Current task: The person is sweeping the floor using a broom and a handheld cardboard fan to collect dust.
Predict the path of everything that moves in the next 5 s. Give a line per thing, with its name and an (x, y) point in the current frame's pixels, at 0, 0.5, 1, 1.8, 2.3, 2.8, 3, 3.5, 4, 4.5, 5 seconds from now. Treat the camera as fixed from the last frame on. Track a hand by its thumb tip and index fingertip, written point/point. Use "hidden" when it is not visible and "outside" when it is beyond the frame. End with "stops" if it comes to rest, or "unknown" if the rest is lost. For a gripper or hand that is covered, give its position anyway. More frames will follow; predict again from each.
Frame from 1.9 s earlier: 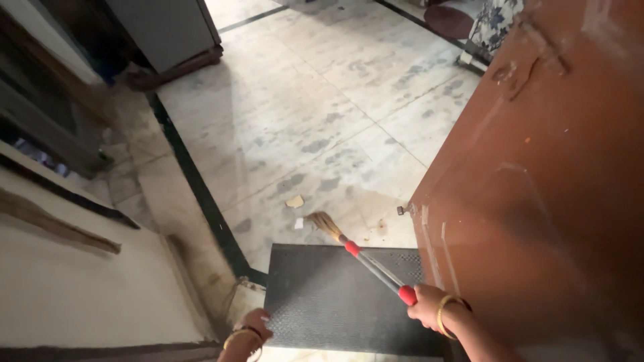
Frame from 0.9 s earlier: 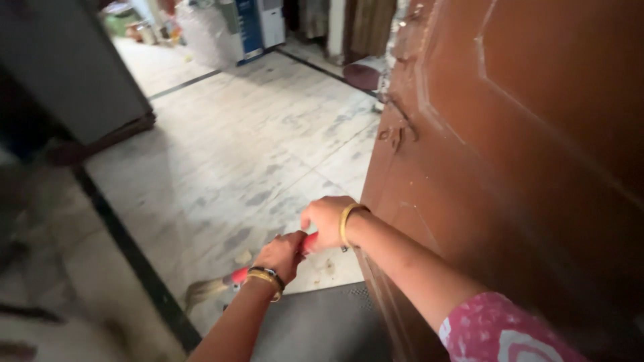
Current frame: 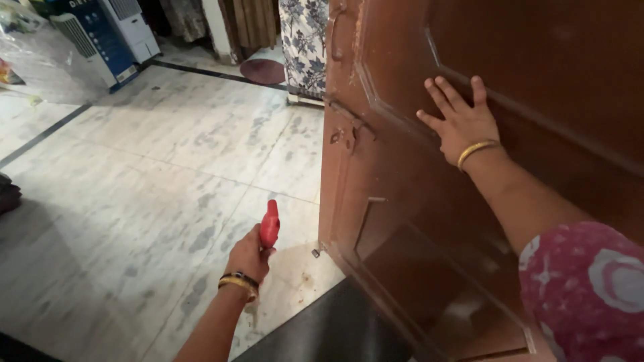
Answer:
grass broom with red and silver handle: (268, 236) (255, 272) (253, 260) (232, 310) (231, 309) (222, 313) (217, 316) (219, 335) (229, 356) outside outside
left hand: (271, 250)/(265, 231) (260, 259)/(254, 240) (253, 247)/(249, 223) (228, 286)/(222, 261) (227, 293)/(221, 269) (219, 296)/(213, 275) (216, 293)/(210, 269) (213, 314)/(205, 292) outside outside outside
right hand: (445, 139)/(422, 113) (450, 137)/(423, 116) (437, 146)/(422, 121) (433, 139)/(422, 114) (437, 137)/(427, 112) (404, 156)/(396, 131) (352, 188)/(343, 166) (192, 335)/(186, 297) (217, 358)/(208, 336) outside outside

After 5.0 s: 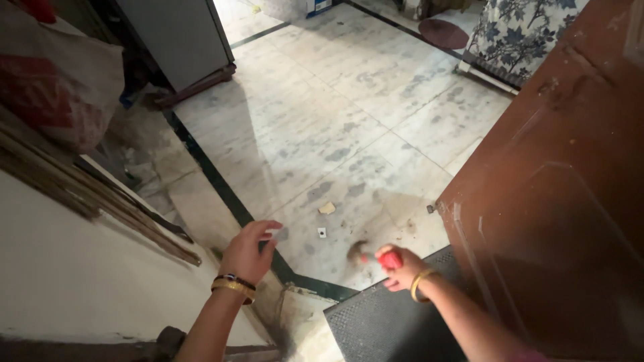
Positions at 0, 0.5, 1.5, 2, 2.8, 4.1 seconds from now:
grass broom with red and silver handle: (370, 258) (377, 272) (402, 240) (406, 280) (381, 159) (325, 189)
small white square paper scrap: (322, 232) (321, 229) (320, 222) (290, 245) stops
left hand: (273, 243)/(279, 229) (335, 236)/(340, 223) (339, 221)/(341, 209) (326, 245)/(329, 231) (293, 209)/(293, 197) (274, 199)/(267, 189)
right hand: (383, 272)/(374, 259) (394, 278)/(395, 281) (473, 265)/(451, 246) (450, 292)/(448, 290) (439, 189)/(433, 178) (364, 188)/(359, 189)

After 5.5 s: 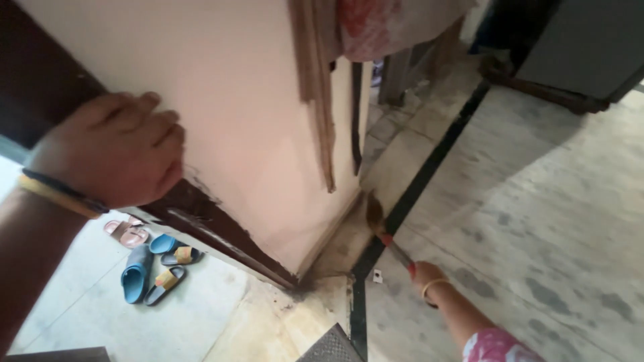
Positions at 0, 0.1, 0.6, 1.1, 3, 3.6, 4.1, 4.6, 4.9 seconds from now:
grass broom with red and silver handle: (390, 244) (382, 250) (350, 293) outside outside (314, 296) (328, 328) outside outside
beige cardboard scrap: (458, 298) (458, 298) (458, 298) (458, 298) (458, 298) (458, 298) (458, 298) (458, 298) (217, 317)
left hand: (180, 152)/(163, 130) (185, 150)/(169, 125) (170, 133)/(159, 116) (170, 124)/(157, 110) (190, 110)/(191, 106) (101, 337)/(123, 315) (124, 337)/(141, 310) outside/(123, 340) outside/(121, 349)
right hand: (413, 274)/(415, 274) (404, 282)/(405, 283) (416, 340)/(410, 325) outside outside (330, 329)/(331, 316) outside outside outside

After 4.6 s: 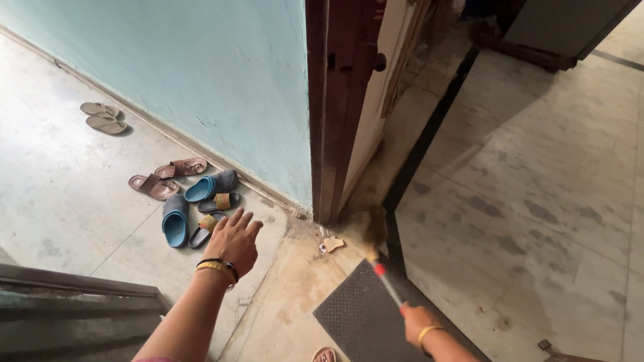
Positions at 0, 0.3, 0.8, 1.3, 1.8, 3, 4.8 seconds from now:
grass broom with red and silver handle: (382, 275) (346, 273) (319, 279) (256, 237) (320, 216) hidden hidden
beige cardboard scrap: (333, 243) (275, 248) (244, 238) stops
left hand: (250, 244)/(260, 224) (250, 255)/(256, 233) (234, 274)/(237, 250) (313, 247)/(311, 209) (321, 228)/(327, 195) (426, 191)/(430, 179) (371, 204)/(377, 192)
right hand: (410, 319)/(406, 311) (402, 307)/(392, 292) (360, 307)/(354, 298) (326, 245)/(320, 233) (366, 220)/(367, 220) unknown

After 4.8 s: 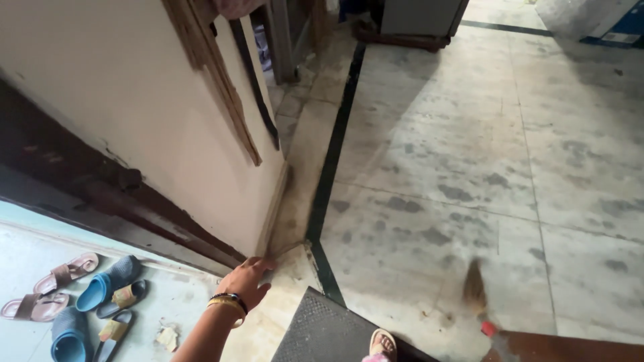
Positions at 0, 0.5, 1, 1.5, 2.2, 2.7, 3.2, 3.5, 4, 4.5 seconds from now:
grass broom with red and silver handle: hidden (418, 286) (446, 334) (477, 316) (477, 352) (381, 288) (526, 302) (449, 270) (562, 235) (607, 298)
left hand: (267, 287)/(272, 268) (280, 282)/(283, 262) (287, 282)/(291, 263) (307, 280)/(311, 260) (312, 282)/(319, 262) (290, 263)/(294, 243) (296, 234)/(301, 222) (318, 220)/(320, 207) (375, 196)/(375, 184) (383, 177)/(383, 169)

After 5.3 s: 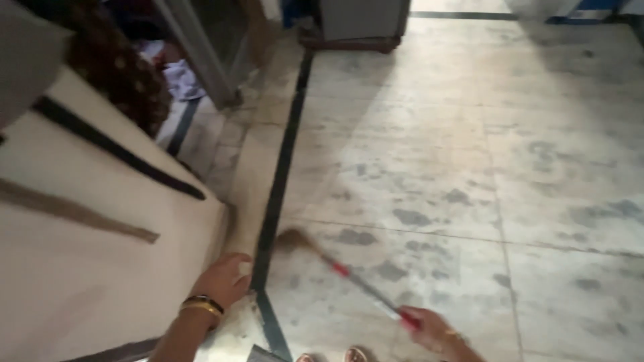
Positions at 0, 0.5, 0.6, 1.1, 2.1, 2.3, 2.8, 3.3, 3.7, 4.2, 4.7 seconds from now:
grass broom with red and silver handle: (348, 276) (346, 283) (317, 292) (476, 220) (508, 194) (448, 167) (284, 241) (297, 211) (211, 302) (290, 262) (202, 313)
left hand: (244, 279)/(246, 260) (202, 295)/(206, 273) (201, 292)/(206, 272) (230, 250)/(232, 234) (262, 197)/(258, 188) (251, 206)/(248, 197) (200, 269)/(192, 250) outside outside outside outside
right hand: (408, 330)/(398, 310) (396, 324)/(385, 309) (382, 326)/(370, 306) (480, 263)/(487, 253) (510, 210)/(516, 213) (466, 186)/(470, 192) (342, 243)/(333, 238) (330, 225)/(329, 224) (271, 276)/(260, 275) (324, 267)/(326, 263) (278, 281)/(260, 271)

